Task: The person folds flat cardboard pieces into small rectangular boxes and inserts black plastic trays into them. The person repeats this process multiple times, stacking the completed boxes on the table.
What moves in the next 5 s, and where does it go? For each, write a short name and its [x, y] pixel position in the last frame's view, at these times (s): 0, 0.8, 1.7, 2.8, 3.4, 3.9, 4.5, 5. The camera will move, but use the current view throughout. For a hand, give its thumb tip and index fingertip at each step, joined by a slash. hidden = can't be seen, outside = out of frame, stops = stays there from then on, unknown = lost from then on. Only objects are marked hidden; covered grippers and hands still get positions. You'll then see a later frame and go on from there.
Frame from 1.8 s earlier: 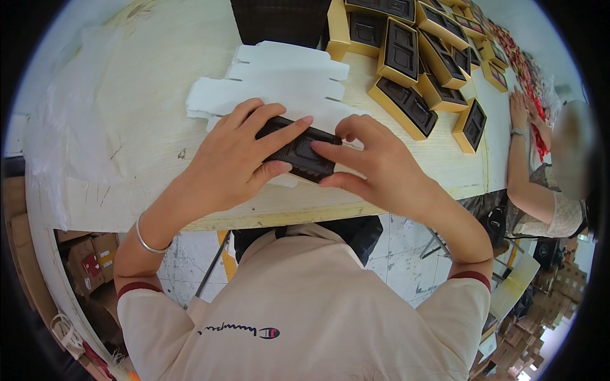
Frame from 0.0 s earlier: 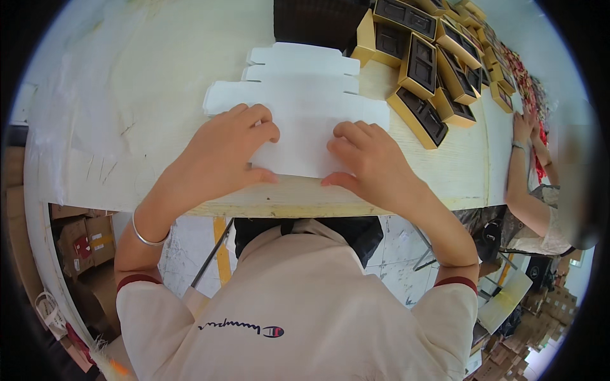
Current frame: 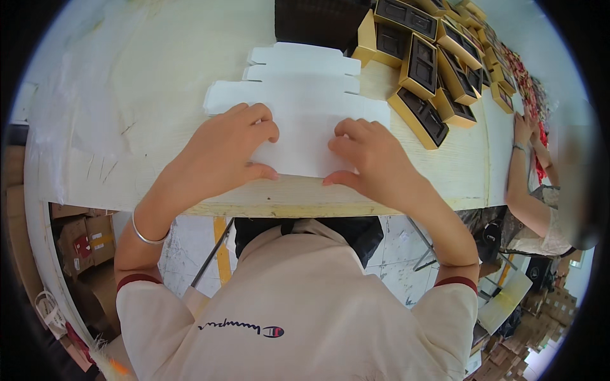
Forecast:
gold and white folding cardboard box: [303, 124] [296, 99] [287, 147] [294, 112] [293, 117] [295, 121] [294, 112] [292, 109]
left hand: [269, 176]/[271, 140] [276, 130]/[277, 121] [260, 139]/[291, 66] [275, 141]/[290, 124] [264, 106]/[286, 86] [269, 172]/[285, 139] [295, 161]/[291, 155] [291, 151]/[286, 155]
right hand: [332, 177]/[336, 154] [328, 145]/[326, 135] [352, 197]/[351, 171] [329, 136]/[326, 129] [320, 164]/[309, 148] [315, 162]/[312, 152] [310, 167]/[298, 141] [310, 164]/[313, 144]

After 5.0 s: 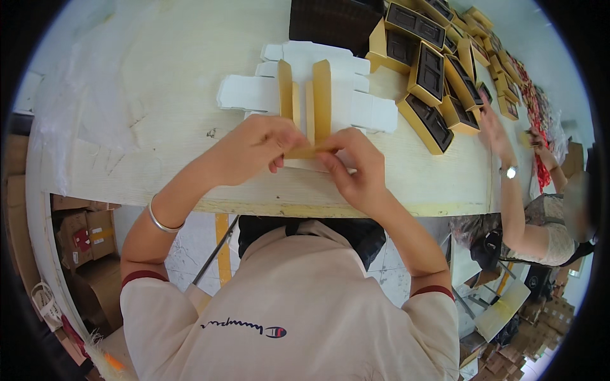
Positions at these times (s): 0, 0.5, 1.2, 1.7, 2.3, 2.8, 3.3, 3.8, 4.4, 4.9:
gold and white folding cardboard box: [304, 110] [305, 106] [339, 99] [315, 123] [307, 117] [306, 110] [307, 109] [311, 125] [341, 119] [327, 107]
left hand: [301, 151]/[296, 155] [304, 155]/[297, 149] [280, 136]/[307, 98] [298, 174]/[295, 157] [307, 168]/[304, 162] [309, 143]/[305, 125] [303, 165]/[303, 154] [278, 112]/[291, 68] [283, 159]/[299, 127] [303, 134]/[313, 122]
right hand: [319, 165]/[324, 145] [316, 164]/[311, 146] [363, 142]/[371, 138] [349, 167]/[338, 150] [344, 189]/[330, 169] [324, 160]/[326, 146] [331, 165]/[325, 162] [346, 173]/[356, 160] [352, 147]/[350, 141] [334, 158]/[332, 138]

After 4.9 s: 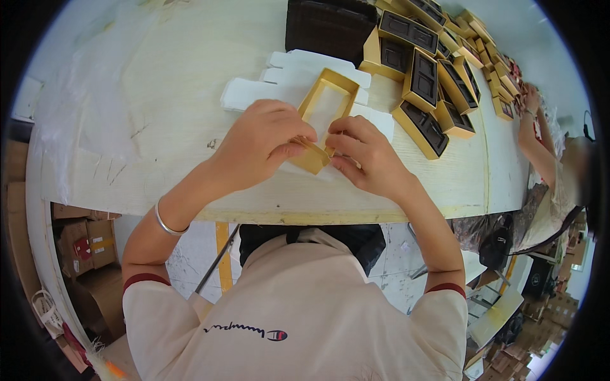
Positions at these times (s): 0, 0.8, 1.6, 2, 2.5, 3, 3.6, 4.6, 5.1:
gold and white folding cardboard box: [324, 116] [309, 106] [311, 105] [308, 110] [309, 128] [310, 134] [331, 155] [319, 168] [312, 163]
black plastic tray: hidden hidden hidden hidden [328, 8] [368, 40] [336, 144] [324, 151] [314, 151]
left hand: [301, 144]/[310, 131] [299, 157]/[301, 121] [296, 151]/[298, 148] [308, 164]/[288, 151] [280, 154]/[283, 111] [277, 155]/[281, 104] [291, 161]/[311, 113] [314, 170]/[323, 112] [304, 181]/[324, 123]
right hand: [331, 166]/[330, 147] [326, 161]/[319, 122] [328, 154]/[323, 149] [321, 159]/[312, 147] [368, 29]/[367, 24] [415, 35]/[406, 40] [372, 180]/[367, 137] [353, 183]/[344, 150] [349, 175]/[333, 152]

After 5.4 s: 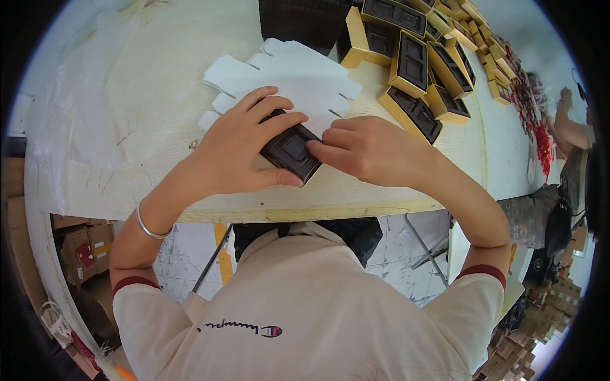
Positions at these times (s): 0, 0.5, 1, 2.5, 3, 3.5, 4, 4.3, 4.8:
black plastic tray: [289, 148] [292, 134] [283, 144] hidden hidden hidden hidden hidden hidden
gold and white folding cardboard box: [291, 90] [291, 90] [291, 90] [276, 124] [280, 120] [279, 114] [286, 87] [293, 115] [296, 131]
left hand: [284, 176]/[305, 117] [279, 164]/[300, 111] [277, 173]/[280, 98] [271, 195]/[265, 168] [271, 164]/[264, 152] [271, 151]/[268, 138] [270, 124]/[260, 76] [255, 127]/[244, 68] [284, 127]/[300, 88]
right hand: [341, 163]/[315, 146] [319, 177]/[315, 130] [309, 186]/[306, 142] [331, 183]/[325, 165] [329, 160]/[327, 145] [326, 154]/[317, 141] [314, 113]/[322, 115] [278, 216]/[273, 165] [309, 152]/[314, 147]

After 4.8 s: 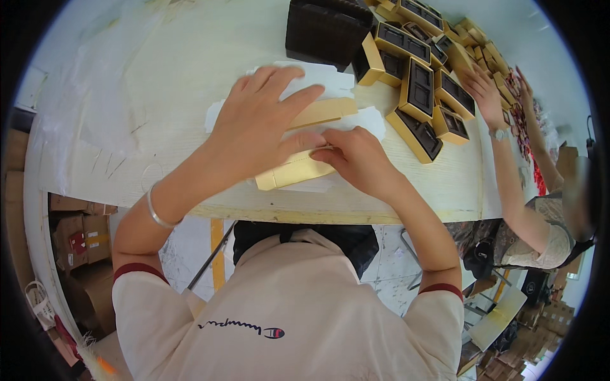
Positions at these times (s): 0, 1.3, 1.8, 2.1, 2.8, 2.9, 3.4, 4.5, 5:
gold and white folding cardboard box: [310, 138] [306, 132] [305, 158] [311, 155] [332, 172] [343, 179] [366, 248] [307, 99] [301, 94]
left hand: [301, 132]/[320, 97] [277, 109]/[289, 94] [270, 196]/[289, 184] [278, 198]/[282, 190] [306, 241]/[295, 221] [310, 251]/[301, 237] [322, 314]/[332, 310] [300, 149]/[300, 141] [303, 139]/[301, 133]
right hand: [320, 159]/[325, 155] [322, 159]/[318, 148] [337, 192]/[325, 179] [336, 201]/[338, 188] [358, 227]/[369, 209] [371, 235]/[382, 214] [390, 308]/[400, 288] [326, 150]/[323, 136] [337, 184]/[322, 144]

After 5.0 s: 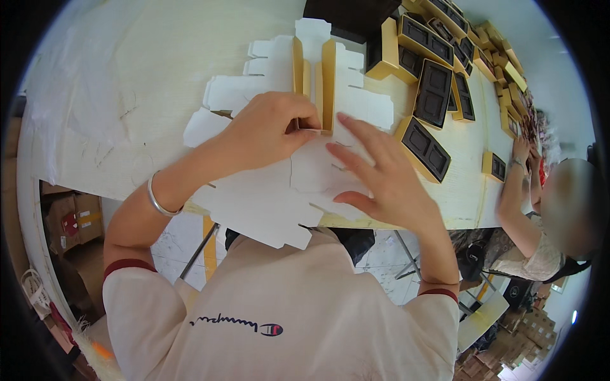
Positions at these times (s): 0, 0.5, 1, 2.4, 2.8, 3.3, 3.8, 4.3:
gold and white folding cardboard box: [314, 86] [319, 84] [316, 80] [314, 120] [316, 109] [311, 99] stops
left hand: [312, 136]/[310, 129] [324, 123]/[307, 122] [309, 131]/[310, 118] [288, 172]/[290, 155] [305, 160]/[303, 153] [296, 146]/[299, 136] [310, 134]/[308, 99] [304, 147]/[301, 138]
right hand: [344, 188]/[333, 146] [332, 118]/[336, 105] [330, 137]/[326, 123] [340, 167]/[340, 155] [330, 172]/[332, 139] [329, 159]/[329, 150] [327, 143]/[327, 121] [325, 148]/[316, 140]

